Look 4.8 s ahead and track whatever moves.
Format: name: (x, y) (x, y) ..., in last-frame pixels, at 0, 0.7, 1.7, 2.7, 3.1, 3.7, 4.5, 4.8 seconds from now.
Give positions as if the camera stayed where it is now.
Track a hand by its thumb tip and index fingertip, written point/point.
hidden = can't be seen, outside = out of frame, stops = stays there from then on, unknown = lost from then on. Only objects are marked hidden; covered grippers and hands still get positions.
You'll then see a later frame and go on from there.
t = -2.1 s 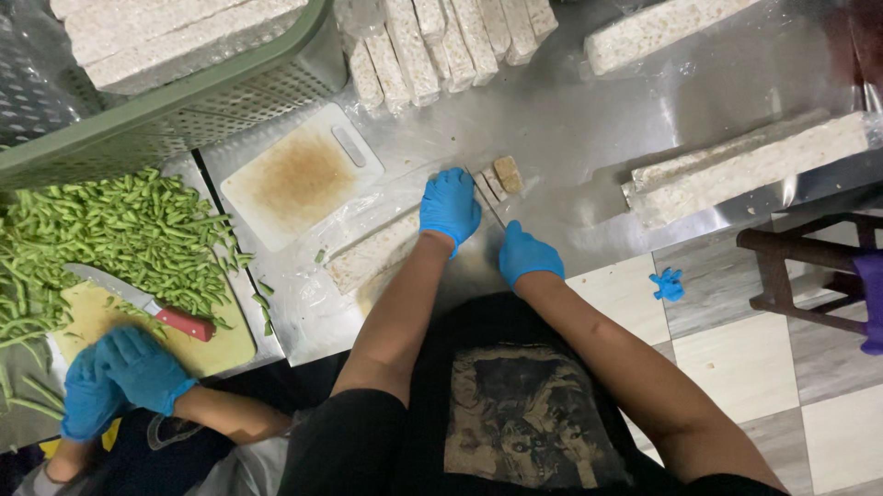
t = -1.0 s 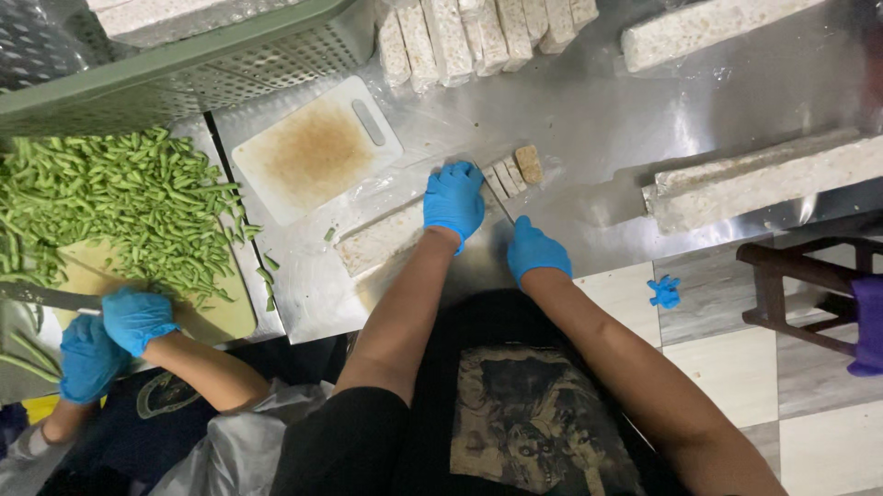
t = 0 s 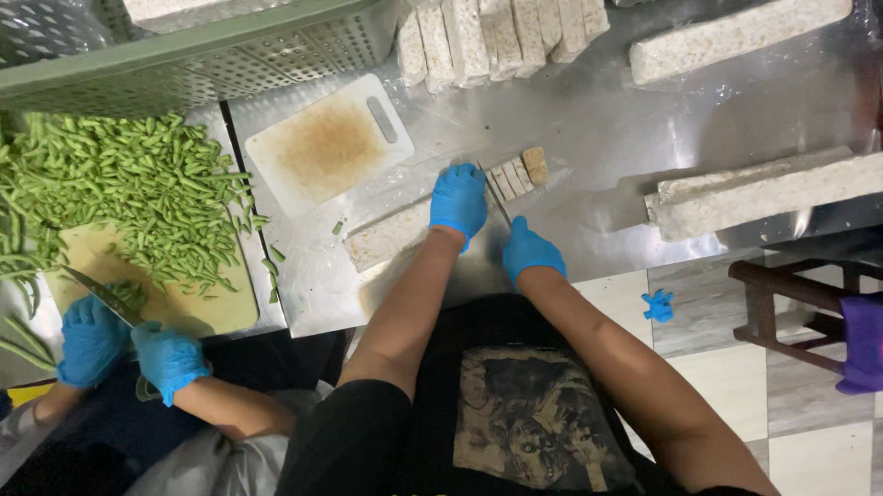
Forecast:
steel kitchen knife: (504, 212) (501, 205) (490, 215) (483, 214) (480, 212) (471, 218) stops
long tempeh block with tan end: (439, 212) (445, 209) (451, 204) (454, 199) (454, 197) (454, 197) (451, 198) (457, 194)
left hand: (477, 195)/(478, 180) (467, 204)/(460, 187) (457, 196)/(461, 181) (457, 202)/(455, 184) (449, 204)/(447, 186) (443, 203)/(437, 185) (431, 222)/(422, 203) (438, 219)/(432, 198)
right hand: (514, 243)/(522, 232) (514, 239)/(520, 230) (505, 245)/(510, 235) (497, 244)/(504, 234) (494, 233)/(499, 225) (484, 237)/(490, 230) (479, 245)/(485, 237) (483, 247)/(487, 240)

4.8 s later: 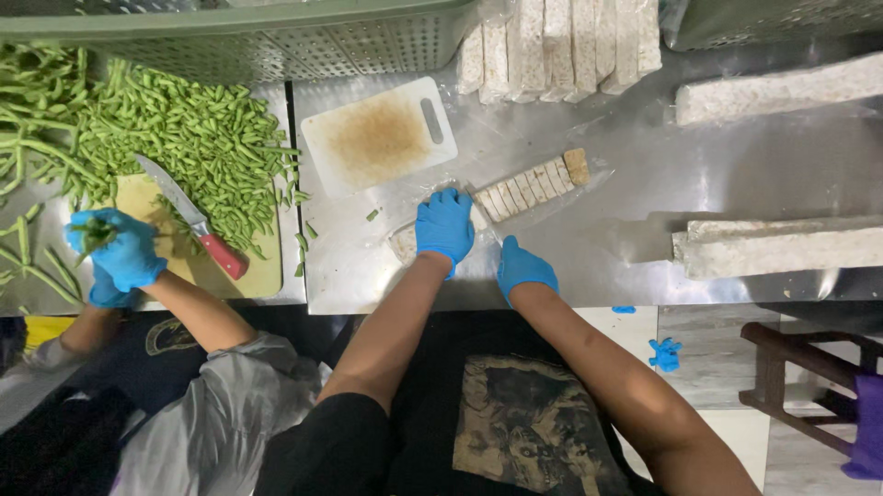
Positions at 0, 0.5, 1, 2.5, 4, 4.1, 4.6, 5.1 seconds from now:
steel kitchen knife: (494, 230) (489, 231) (484, 238) (485, 231) (472, 232) (469, 234) (466, 236) (463, 242)
long tempeh block with tan end: (490, 204) (489, 202) (494, 203) (516, 184) stops
left hand: (468, 226)/(465, 205) (467, 223)/(459, 205) (467, 226)/(458, 207) (464, 221)/(454, 206) (447, 223)/(443, 207) (446, 224)/(442, 208) (443, 225)/(439, 215) (439, 234)/(433, 219)
right hand: (507, 259)/(511, 253) (501, 250)/(505, 245) (497, 265)/(501, 257) (502, 257)/(503, 248) (490, 257)/(493, 250) (488, 263)/(490, 252) (483, 258)/(485, 252) (480, 269)/(480, 263)

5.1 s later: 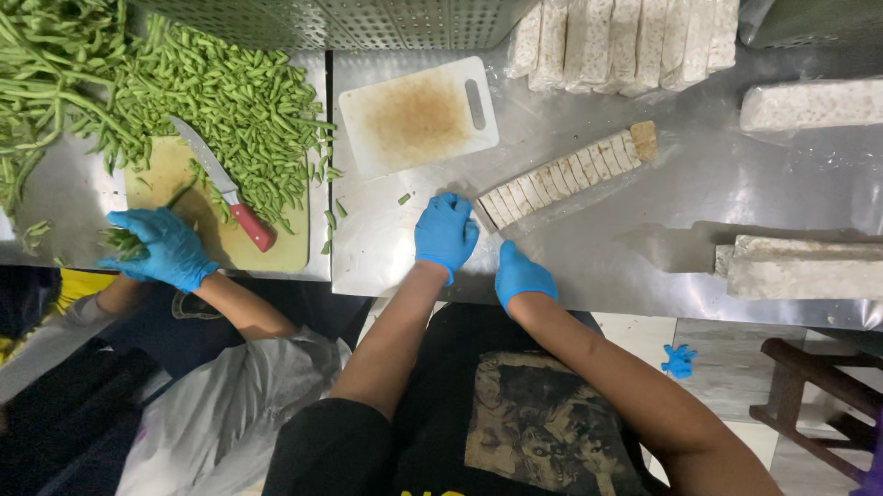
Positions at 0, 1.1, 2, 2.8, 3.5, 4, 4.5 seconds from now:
steel kitchen knife: (495, 234) (518, 231) (511, 235) (536, 243) (595, 259) stops
long tempeh block with tan end: (553, 180) (578, 169) (577, 169) (573, 172) (565, 169) (582, 174) outside
clear plastic wrapper: (563, 203) (563, 203) (563, 203) (563, 203) (648, 191) (882, 122) outside
left hand: (470, 224)/(466, 208) (485, 222)/(476, 209) (482, 225)/(474, 209) (480, 225)/(467, 208) (450, 225)/(458, 210) (419, 203)/(447, 191) outside
right hand: (509, 264)/(509, 258) (530, 257)/(534, 252) (524, 262)/(529, 257) (549, 273)/(555, 259) (686, 103)/(700, 102) (755, 130)/(738, 131) outside

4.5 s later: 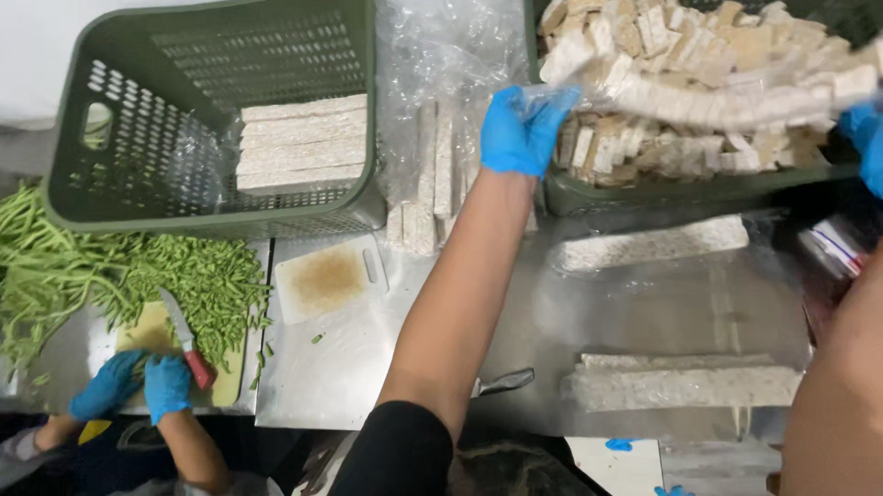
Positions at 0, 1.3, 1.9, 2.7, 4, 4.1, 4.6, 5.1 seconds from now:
clear plastic wrapper: (717, 110) (433, 44) hidden hidden hidden hidden hidden hidden
bunch of three tempeh blocks: (301, 164) (301, 164) (317, 170) (310, 189) (326, 285) (321, 288) (319, 295) (319, 295)
bunch of three tempeh blocks: (304, 120) (304, 120) (304, 120) (304, 120) (304, 120) (304, 120) (309, 123) (319, 137)
left hand: (517, 91)/(544, 85) (257, 208)/(254, 196) (301, 196)/(311, 148) (311, 204)/(317, 161) (325, 308)/(333, 262) (334, 315)/(337, 261) (319, 160)/(320, 106) (323, 161)/(324, 104)
right hand: outside (417, 93)/(416, 62) (443, 165)/(459, 154) (464, 262)/(459, 255) (471, 406)/(492, 362) (477, 395)/(494, 359) (473, 362)/(491, 345) (475, 365)/(493, 347)

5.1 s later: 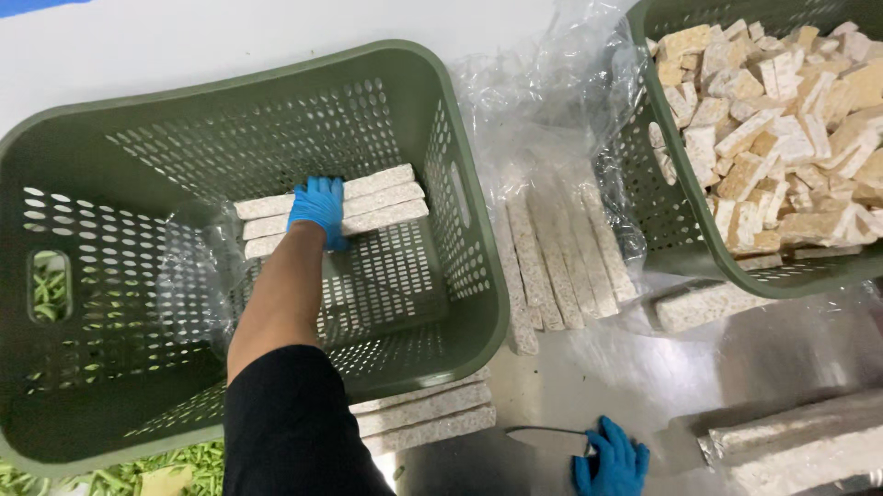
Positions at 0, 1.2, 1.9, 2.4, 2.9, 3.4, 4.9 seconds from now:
steel kitchen knife: (566, 433) hidden (591, 494) (647, 465) outside stops
bunch of three tempeh blocks: (333, 211) outside (370, 386) (365, 376) stops
wrapped long tempeh block: hidden hidden hidden (463, 451) (513, 484) (503, 462) (506, 451)
left hand: (346, 241)/(336, 171) outside/(451, 475) (387, 418)/(370, 370) (444, 458)/(456, 435) outside/(485, 460) outside/(457, 469) (452, 491)/(449, 480)
right hand: (575, 453)/(593, 430) (562, 455)/(578, 424) (569, 458)/(578, 435) (625, 435)/(625, 410) (561, 484)/(554, 432) (559, 469)/(556, 438) (548, 428)/(540, 416)

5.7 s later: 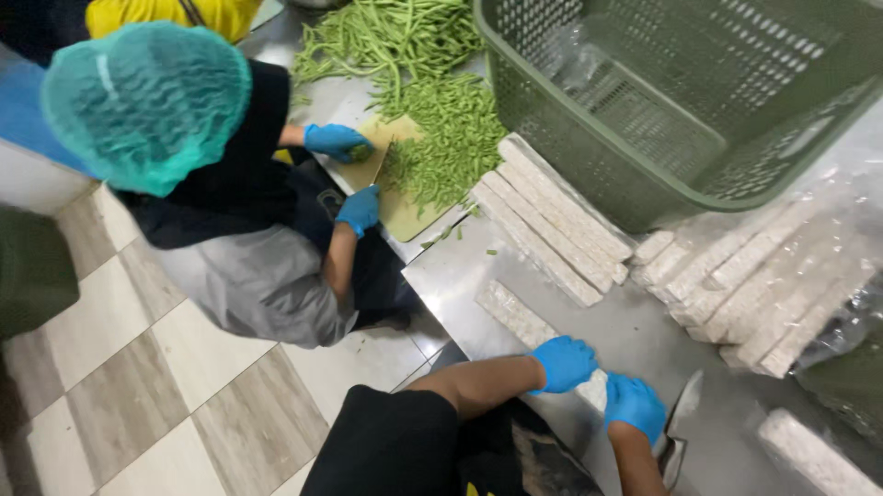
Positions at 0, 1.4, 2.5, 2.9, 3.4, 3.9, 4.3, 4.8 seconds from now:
wrapped long tempeh block: (555, 347) (578, 368) (565, 360) (586, 378) (587, 382) (588, 388) (592, 380) (564, 371)
left hand: (589, 379)/(591, 368) (520, 342)/(529, 323) (491, 321)/(502, 312) (515, 338)/(524, 334) (509, 352)/(516, 347) (509, 362)/(516, 358) (494, 372)/(499, 367) (537, 368)/(542, 349)
right hand: (610, 376)/(612, 369) (594, 417)/(605, 431) (633, 387)/(660, 383) (531, 336)/(529, 323) (521, 340)/(518, 331) (516, 343)/(513, 340) (535, 307)/(537, 308) (572, 390)/(587, 368)

